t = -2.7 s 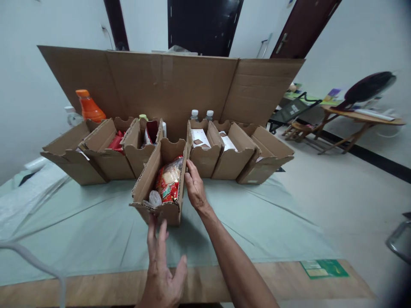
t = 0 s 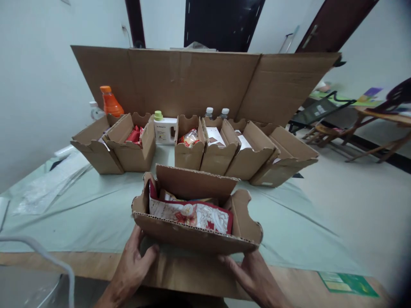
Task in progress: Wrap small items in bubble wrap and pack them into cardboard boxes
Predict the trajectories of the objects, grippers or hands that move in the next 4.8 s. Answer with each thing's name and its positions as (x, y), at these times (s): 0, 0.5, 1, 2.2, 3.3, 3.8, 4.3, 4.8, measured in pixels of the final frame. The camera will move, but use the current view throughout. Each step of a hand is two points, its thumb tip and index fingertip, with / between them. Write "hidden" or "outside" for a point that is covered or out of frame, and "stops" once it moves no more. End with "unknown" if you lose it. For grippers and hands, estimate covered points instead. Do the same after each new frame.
cardboard box with white and maroon pouch: (195, 216) (209, 175) (208, 169) stops
clear bubble wrap sheet: (50, 186) (50, 186) (50, 186) (107, 229) (147, 219) stops
left hand: (154, 238)/(152, 214) (166, 199)/(164, 182) (119, 227)/(125, 214) (73, 217)/(93, 206) (131, 239)/(134, 216) (133, 239)/(141, 224) (135, 230)/(140, 215) (134, 239)/(143, 225)
right hand: (223, 252)/(220, 227) (229, 206)/(228, 199) (148, 213)/(135, 211) (122, 229)/(110, 225) (156, 250)/(147, 244) (156, 238)/(149, 231) (155, 244)/(145, 232) (155, 234)/(148, 231)

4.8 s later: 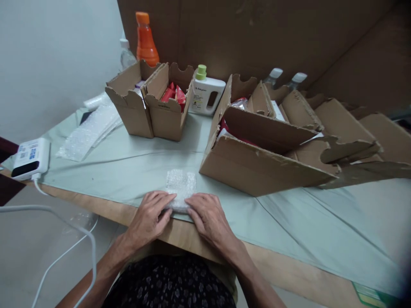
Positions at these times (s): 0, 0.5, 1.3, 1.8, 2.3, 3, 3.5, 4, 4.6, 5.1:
cardboard box with white and maroon pouch: (262, 152) (262, 152) (262, 152) (265, 156) (271, 159) (281, 155) (259, 160) (237, 164) (209, 186) (222, 159)
clear bubble wrap sheet: (180, 191) (178, 191) (191, 212) outside (253, 138) (274, 137) (260, 142) (240, 144) (214, 165) (225, 143)
left hand: (169, 208)/(178, 196) (168, 196)/(167, 183) (187, 210)/(184, 202) (250, 161)/(261, 132) (253, 155)/(253, 148) (244, 152)/(250, 123) (238, 165)/(223, 149) unknown
right hand: (189, 208)/(182, 203) (189, 205)/(184, 201) (200, 223)/(200, 204) outside (261, 140)/(255, 143) (359, 165)/(337, 155) (284, 191)/(290, 172) (272, 212)/(280, 185) (251, 228)/(262, 204) (243, 188)/(235, 174)

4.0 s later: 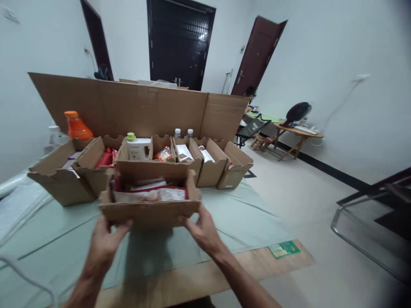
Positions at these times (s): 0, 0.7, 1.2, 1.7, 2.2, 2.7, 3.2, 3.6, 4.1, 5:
cardboard box with white and maroon pouch: (151, 198) (140, 222) (147, 197) (148, 193) (137, 181) (133, 172) (131, 157) stops
cardboard box with red snack packets: (103, 163) (103, 163) (103, 163) (103, 163) (103, 163) (103, 163) (103, 163) (103, 163) (92, 178) (151, 201)
clear bubble wrap sheet: (152, 184) (144, 203) (150, 184) (155, 185) (147, 180) (143, 168) (145, 157) hidden hidden hidden
right hand: (183, 221)/(183, 200) (184, 241)/(185, 218) (169, 212)/(167, 204) (163, 218)/(167, 211) (159, 210)/(154, 202) (162, 216)/(155, 212) (161, 216)/(156, 214) (138, 201)/(132, 194) (100, 188)/(94, 193) (172, 220)/(176, 212)

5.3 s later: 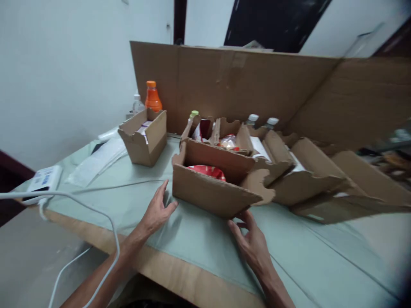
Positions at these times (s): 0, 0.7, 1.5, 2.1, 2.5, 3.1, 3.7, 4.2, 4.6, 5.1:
clear bubble wrap sheet: (95, 162) (102, 157) (117, 180) (166, 241) (149, 266) (133, 260) (150, 214) (147, 211) stops
left hand: (176, 199)/(170, 178) (88, 178)/(86, 173) (125, 206)/(130, 198) (142, 263)/(149, 237) (145, 234)/(149, 219) (117, 255)/(137, 228) (134, 225)/(134, 202) (135, 234)/(135, 206) (133, 228)/(141, 213) (134, 234)/(138, 215)
right hand: (231, 217)/(235, 206) (227, 217)/(232, 215) (225, 258)/(221, 242) (196, 263)/(195, 241) outside/(172, 279) outside/(131, 302) (164, 248)/(165, 226) (151, 244)/(145, 238) (155, 237)/(151, 223) (152, 239)/(144, 232)

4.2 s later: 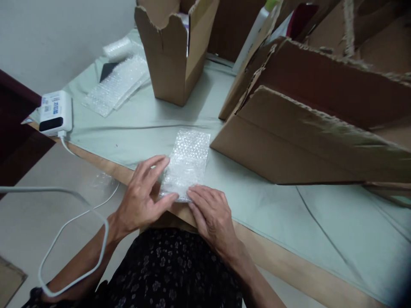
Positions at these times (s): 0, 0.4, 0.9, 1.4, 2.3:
left hand: (175, 190)/(174, 159) (171, 182)/(179, 168) (173, 189)/(176, 170) (176, 167)/(179, 155) (170, 184)/(164, 163)
right hand: (193, 201)/(185, 194) (198, 197)/(195, 182) (192, 195)/(182, 187) (196, 186)/(190, 173) (201, 166)/(201, 160)

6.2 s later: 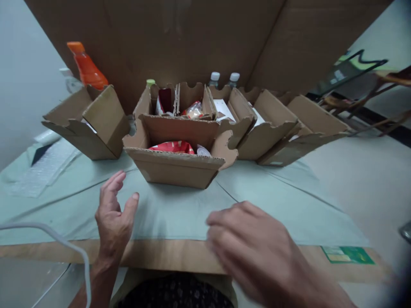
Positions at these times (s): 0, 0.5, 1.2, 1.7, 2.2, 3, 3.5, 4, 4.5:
cardboard box with red snack packets: (178, 153) (182, 156) (175, 205) (137, 187) (130, 163) (113, 137) (122, 122) (122, 114) (122, 114)
clear bubble wrap sheet: (203, 151) (208, 156) (198, 215) (149, 201) (133, 180) hidden hidden hidden hidden
left hand: (137, 191)/(126, 172) (158, 172)/(152, 157) (135, 211)/(136, 190) (110, 217)/(99, 196) (137, 212)/(115, 174) (102, 165)/(95, 157) (137, 154)/(135, 147) (128, 189)/(132, 181) (92, 204)/(95, 197)
right hand: (219, 234)/(213, 248) (210, 178)/(211, 163) (212, 233)/(217, 208) (179, 210)/(181, 188) (157, 191)/(161, 188) (148, 180)/(145, 165) (151, 184)/(143, 176) (151, 184)/(142, 178) (86, 134)/(75, 107)

